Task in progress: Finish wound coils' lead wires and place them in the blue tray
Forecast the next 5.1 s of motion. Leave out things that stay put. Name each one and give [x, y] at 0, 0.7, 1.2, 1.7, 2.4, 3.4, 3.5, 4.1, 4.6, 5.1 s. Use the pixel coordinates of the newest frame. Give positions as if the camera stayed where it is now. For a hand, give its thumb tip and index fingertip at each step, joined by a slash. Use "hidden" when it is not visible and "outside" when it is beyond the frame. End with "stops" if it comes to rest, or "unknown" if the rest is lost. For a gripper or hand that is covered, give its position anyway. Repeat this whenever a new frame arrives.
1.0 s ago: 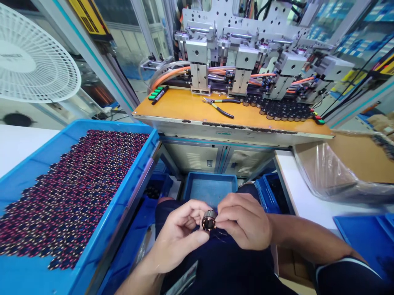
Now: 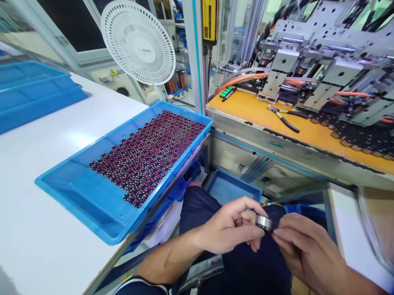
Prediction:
wound coil with lead wires: [265, 224] [265, 219] [260, 220] [255, 222] [261, 211] [270, 202] [268, 202] [266, 201] [265, 202] [257, 204]
left hand: [264, 238]/[263, 222] [259, 237]/[261, 215] [254, 233]/[262, 225] [246, 242]/[232, 208] [258, 217]/[244, 208] [253, 204]/[252, 187] [264, 219]/[265, 196] [257, 206]/[270, 198] [257, 208]/[265, 200] [253, 211]/[262, 204]
right hand: [279, 230]/[275, 240] [276, 232]/[273, 226] unknown

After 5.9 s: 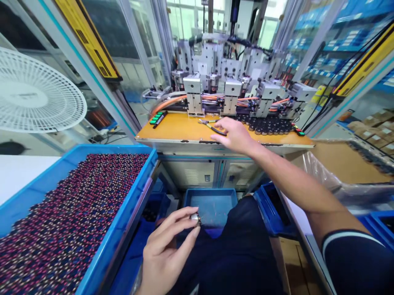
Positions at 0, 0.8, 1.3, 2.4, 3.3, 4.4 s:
wound coil with lead wires: [196, 219] [185, 213] [188, 211] [186, 214] [188, 223] [187, 223]
green and black cutting pliers: [213, 125] [230, 172] [220, 237] [218, 230] [217, 235] [217, 234]
left hand: [195, 230]/[199, 225] [184, 223]/[185, 216] [187, 220]/[190, 214] [186, 224]/[189, 220] [187, 236]/[169, 227] [187, 236]/[171, 226]
right hand: [212, 140]/[213, 132] [233, 184]/[223, 168] [230, 266]/[208, 227] [225, 253]/[213, 245] [228, 263]/[201, 233] [230, 260]/[215, 256]

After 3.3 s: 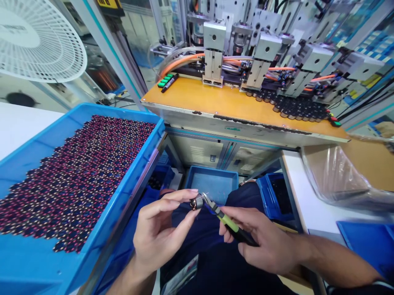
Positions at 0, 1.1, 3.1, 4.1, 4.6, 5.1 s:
wound coil with lead wires: [196, 202] [195, 202] [21, 253] hidden hidden hidden
green and black cutting pliers: [228, 221] [227, 219] [201, 92] hidden hidden hidden
left hand: [193, 214]/[177, 206] [193, 215]/[179, 205] [18, 266]/[30, 248] [382, 154]/[385, 155] outside outside
right hand: [236, 250]/[210, 216] [238, 246]/[223, 240] unknown

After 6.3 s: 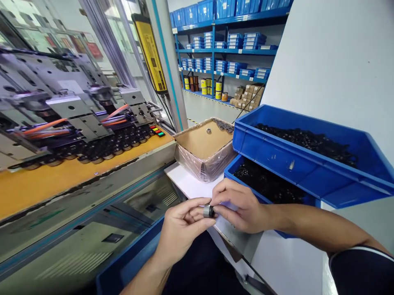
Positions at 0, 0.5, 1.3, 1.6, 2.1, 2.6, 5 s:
silver metal stator core: [206, 211] [201, 214] [197, 217] [196, 218] [195, 218] [195, 218] hidden
black plastic end cap: [212, 211] [207, 214] [202, 216] [201, 217] [199, 217] [200, 217] hidden
left hand: [216, 222]/[212, 200] [212, 225]/[207, 204] [207, 226]/[201, 204] stops
right hand: [216, 207]/[211, 208] [211, 216]/[206, 209] [206, 218]/[199, 211] [204, 220]/[198, 211] [204, 220]/[198, 211] [204, 220]/[199, 214] unknown

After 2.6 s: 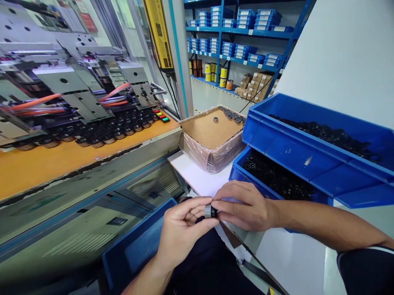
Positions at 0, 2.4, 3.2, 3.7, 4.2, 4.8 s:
silver metal stator core: [208, 211] hidden [209, 209] [211, 214] [217, 219] [217, 212]

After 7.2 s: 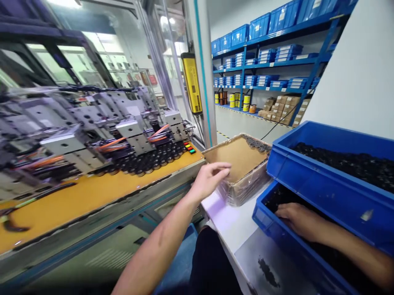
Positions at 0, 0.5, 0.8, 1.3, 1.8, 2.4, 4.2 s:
silver metal stator core: [234, 168] [203, 286] outside outside [218, 294] [216, 294] [194, 268]
black plastic end cap: hidden [234, 269] outside outside [225, 293] [224, 294] [192, 267]
left hand: [231, 171]/[232, 167] outside/[212, 271] outside/[229, 291] outside/[224, 277] outside/[224, 273] outside/[223, 270] [210, 290]/[205, 261]
right hand: [279, 216]/[281, 228] [246, 262]/[239, 259] outside outside/[225, 287] outside/[225, 286] outside/[224, 286] [330, 156]/[348, 166]

